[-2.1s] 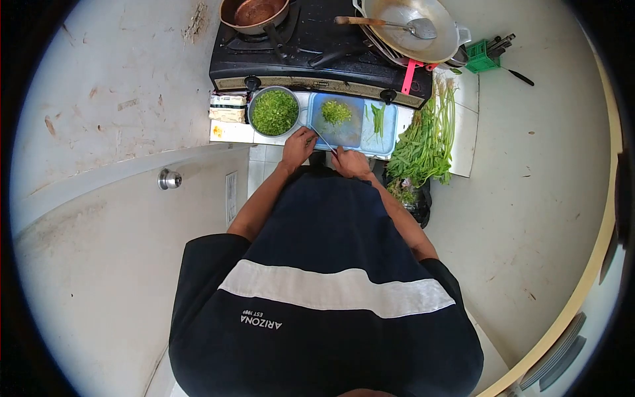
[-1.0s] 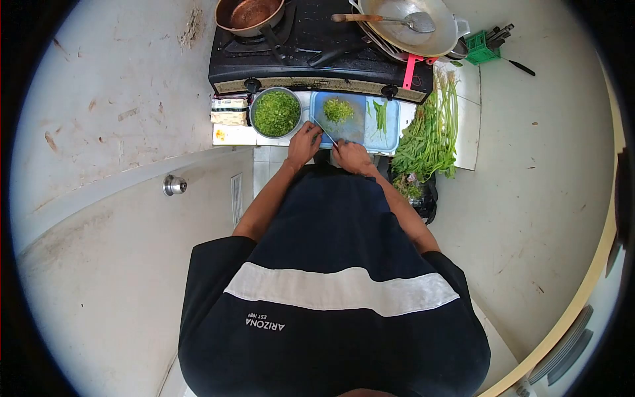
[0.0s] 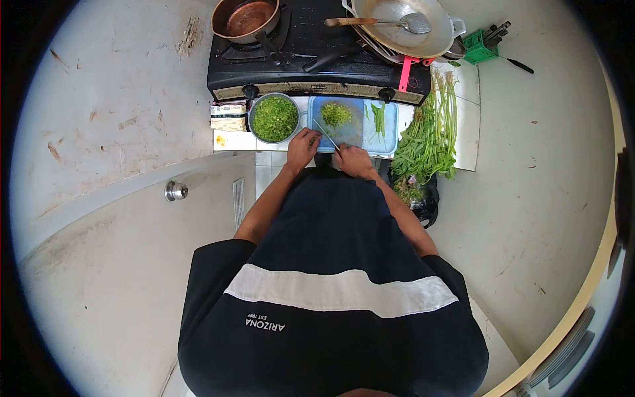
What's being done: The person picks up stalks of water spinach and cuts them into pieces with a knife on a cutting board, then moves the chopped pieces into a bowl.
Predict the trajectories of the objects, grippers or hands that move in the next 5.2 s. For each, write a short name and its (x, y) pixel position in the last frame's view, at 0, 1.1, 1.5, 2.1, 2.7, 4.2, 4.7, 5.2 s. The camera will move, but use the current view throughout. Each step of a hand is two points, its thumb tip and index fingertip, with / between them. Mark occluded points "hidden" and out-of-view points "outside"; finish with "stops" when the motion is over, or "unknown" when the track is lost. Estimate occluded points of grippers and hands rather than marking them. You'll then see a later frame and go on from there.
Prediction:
right hand: (336, 149)/(344, 150) (336, 153)/(345, 151) (336, 156)/(344, 153) (336, 154)/(344, 151) (337, 150)/(345, 149) (349, 154)/(355, 151) (341, 150)/(348, 147) (345, 151)/(350, 150)

